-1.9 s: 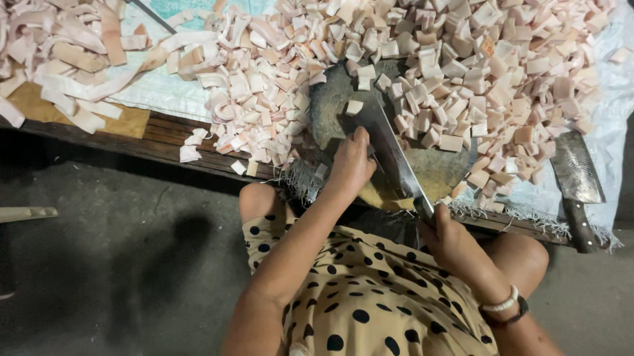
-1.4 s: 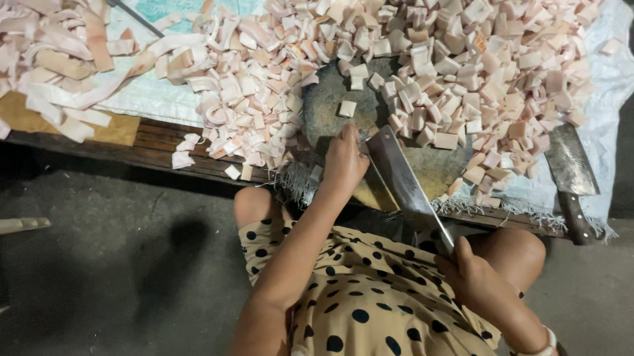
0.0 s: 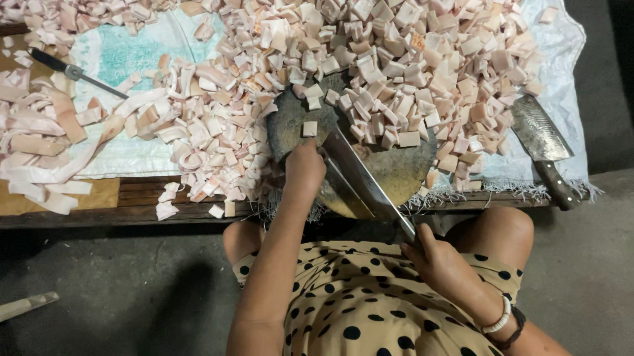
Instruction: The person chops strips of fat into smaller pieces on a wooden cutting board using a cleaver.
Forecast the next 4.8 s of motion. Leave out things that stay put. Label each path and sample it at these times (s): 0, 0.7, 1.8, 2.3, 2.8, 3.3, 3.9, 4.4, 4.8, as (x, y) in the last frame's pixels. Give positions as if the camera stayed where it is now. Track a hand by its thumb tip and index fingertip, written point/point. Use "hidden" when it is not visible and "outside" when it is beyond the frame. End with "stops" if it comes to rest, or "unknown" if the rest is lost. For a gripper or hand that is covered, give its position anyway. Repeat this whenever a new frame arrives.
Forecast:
large steel cleaver: (363, 182) (360, 175) (297, 115) (199, 39) (258, 56) (375, 119) (380, 109) (394, 107) (392, 121)
long pale fat strip: hidden hidden (199, 75) (196, 74) (153, 67) (315, 108) (333, 146) stops
left hand: (316, 155)/(314, 141) (322, 157)/(318, 150) (210, 95)/(203, 91) (223, 70)/(220, 80) (152, 56)/(157, 61) (308, 117)/(316, 114) (311, 166)/(303, 177) (310, 165)/(306, 176) (314, 164)/(314, 170)
right hand: (404, 248)/(419, 242) (395, 233)/(409, 225) (350, 168)/(362, 154) (249, 76)/(257, 65) (319, 114)/(330, 108) (407, 165)/(415, 151) (425, 200)/(442, 185) (431, 208)/(447, 198) (428, 208)/(441, 199)

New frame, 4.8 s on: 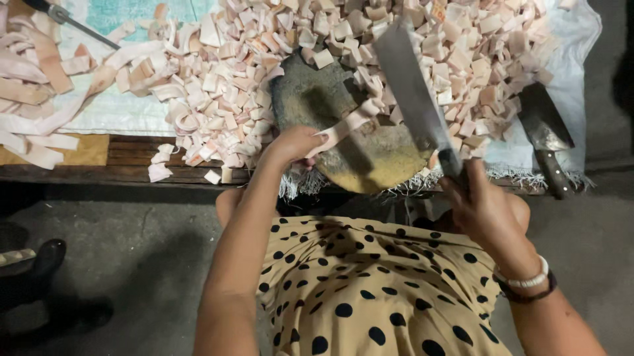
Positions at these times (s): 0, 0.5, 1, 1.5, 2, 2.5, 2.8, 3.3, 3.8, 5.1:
large steel cleaver: (414, 97) (393, 125) (381, 134) (405, 106) (391, 130) (380, 137) (401, 111) (385, 129) (386, 147) (362, 142)
long pale fat strip: (345, 126) (336, 133) (337, 143) (350, 123) (338, 130) (338, 130) (350, 125) (344, 127) hidden hidden
left hand: (325, 139)/(324, 145) (329, 138)/(330, 144) (335, 148)/(335, 142) (341, 133)/(335, 128) (327, 138)/(322, 131) (328, 143)/(319, 132) (341, 137)/(333, 128) (337, 136)/(330, 124) (349, 136)/(345, 129) (355, 147)/(342, 141)
right hand: (443, 190)/(457, 182) (428, 195)/(441, 184) (414, 205)/(431, 192) (430, 183)/(443, 173) (430, 200)/(446, 186) (421, 206)/(436, 193) (432, 194)/(447, 187) (428, 200)/(443, 186) (423, 219)/(437, 206) (404, 209)/(416, 199)

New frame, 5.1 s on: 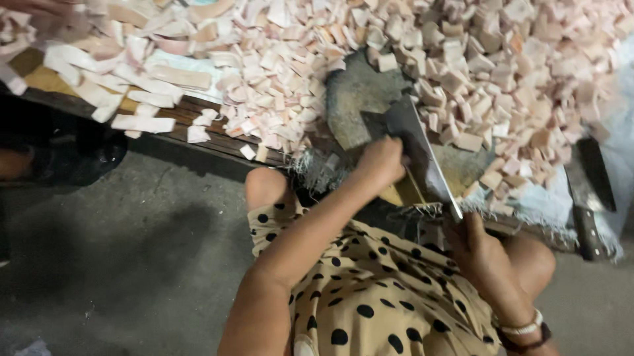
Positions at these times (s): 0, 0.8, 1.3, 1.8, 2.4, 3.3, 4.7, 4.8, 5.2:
large steel cleaver: (420, 156) outside outside outside outside (480, 138) (453, 162) (463, 156) (446, 163)
pink fat strip: hidden hidden hidden (229, 21) (352, 45) (430, 140) (422, 148) (424, 147) (416, 148)
left hand: (404, 159)/(393, 151) (263, 20)/(254, 13) (280, 11)/outside (288, 42)/(281, 14) (334, 86)/(351, 70) (400, 156)/(415, 139) (408, 156)/(410, 142) (410, 158)/(412, 140) (406, 158)/(400, 136)
right hand: (447, 230)/(462, 223) (459, 122)/(474, 117) (328, 8)/(342, 1) (323, 4)/outside (429, 87)/(443, 79) (489, 215)/(507, 211) (476, 243)/(495, 237) (482, 233)/(500, 232) (474, 235)/(494, 226)

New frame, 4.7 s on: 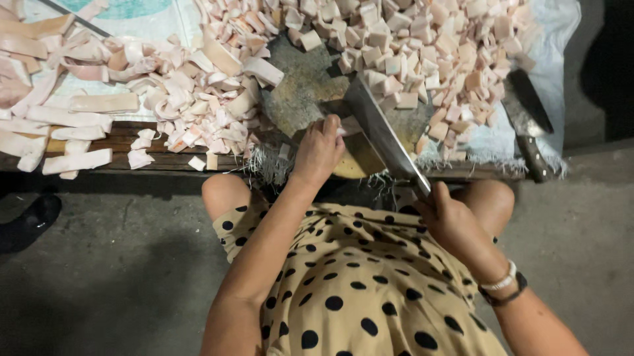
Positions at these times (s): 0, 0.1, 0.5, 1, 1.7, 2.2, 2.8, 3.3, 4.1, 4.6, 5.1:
large steel cleaver: (382, 133) (388, 126) (374, 136) (390, 83) (365, 126) (365, 94) (381, 106) (384, 97) (373, 112) (355, 126) (379, 69)
short white fat strip: (263, 70) (263, 70) (263, 70) (263, 70) (263, 70) (267, 74) (345, 109) (342, 116) (332, 116) (323, 114) (323, 114)
left hand: (340, 136)/(336, 123) (341, 138)/(338, 120) (336, 139)/(323, 119) (336, 139)/(327, 117) (338, 133)/(331, 116) (242, 73)/(256, 55) (332, 117)/(330, 85) (330, 140)/(317, 126) (330, 133)/(325, 121) (314, 132)/(305, 120) (297, 94)/(298, 80)
right hand: (419, 208)/(435, 198) (420, 198)/(437, 192) (415, 202)/(430, 188) (419, 193)/(439, 184) (404, 198)/(414, 186) (407, 179)/(417, 174) (411, 177)/(426, 172) (420, 184)/(436, 177) (415, 184)/(425, 174) (402, 191)/(415, 178) (410, 166)/(427, 163)

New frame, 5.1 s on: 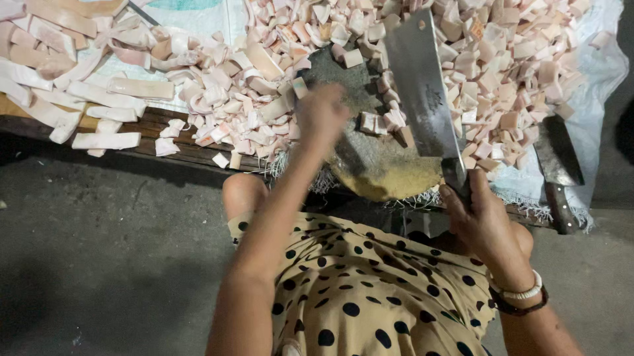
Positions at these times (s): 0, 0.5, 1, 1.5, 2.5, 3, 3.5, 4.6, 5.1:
large steel cleaver: (426, 94) (391, 139) (413, 124) (413, 121) (416, 119) (412, 123) (423, 120) (432, 120) (423, 123)
thick peach fat strip: (265, 61) (263, 61) (332, 49) (375, 126) (384, 118) (373, 124) (367, 126) (367, 126) (378, 120)
left hand: (336, 104)/(340, 92) (255, 57)/(248, 60) (327, 54)/(329, 49) (359, 145)/(352, 114) (375, 116)/(375, 113) (370, 114)/(369, 114) (209, 133)/(211, 108) (147, 118)/(131, 98) (386, 146)/(366, 120)
right hand: (443, 192)/(459, 191) (422, 208)/(433, 203) (439, 196)/(455, 194) (437, 193)/(453, 190) (437, 193)/(453, 190) (441, 194)/(451, 188) (447, 191)/(461, 193) (455, 191)/(468, 190) (451, 194)/(464, 192)

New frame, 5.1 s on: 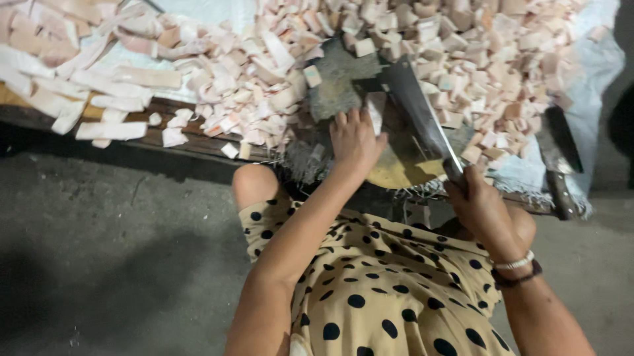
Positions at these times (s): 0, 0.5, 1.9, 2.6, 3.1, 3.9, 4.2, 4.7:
large steel cleaver: (420, 114) (441, 90) (427, 99) (401, 131) (425, 81) (421, 118) (423, 120) (452, 85)
thick peach fat strip: (375, 112) (382, 120) (380, 127) hidden hidden hidden hidden hidden
long white fat strip: hidden hidden hidden hidden hidden (269, 36) (386, 93) (379, 138)
left hand: (384, 138)/(363, 111) (368, 136)/(370, 110) (373, 139)/(367, 119) (373, 134)/(371, 120) (364, 88)/(358, 72) (263, 42)/(270, 32) (355, 115)/(361, 118) (352, 161)/(352, 158)
right hand: (449, 184)/(462, 181) (459, 183)/(477, 174) (451, 190)/(472, 185) (431, 208)/(447, 199) (449, 165)/(465, 166) (447, 190)/(460, 185) (444, 189)/(457, 190) (467, 191)/(486, 186)

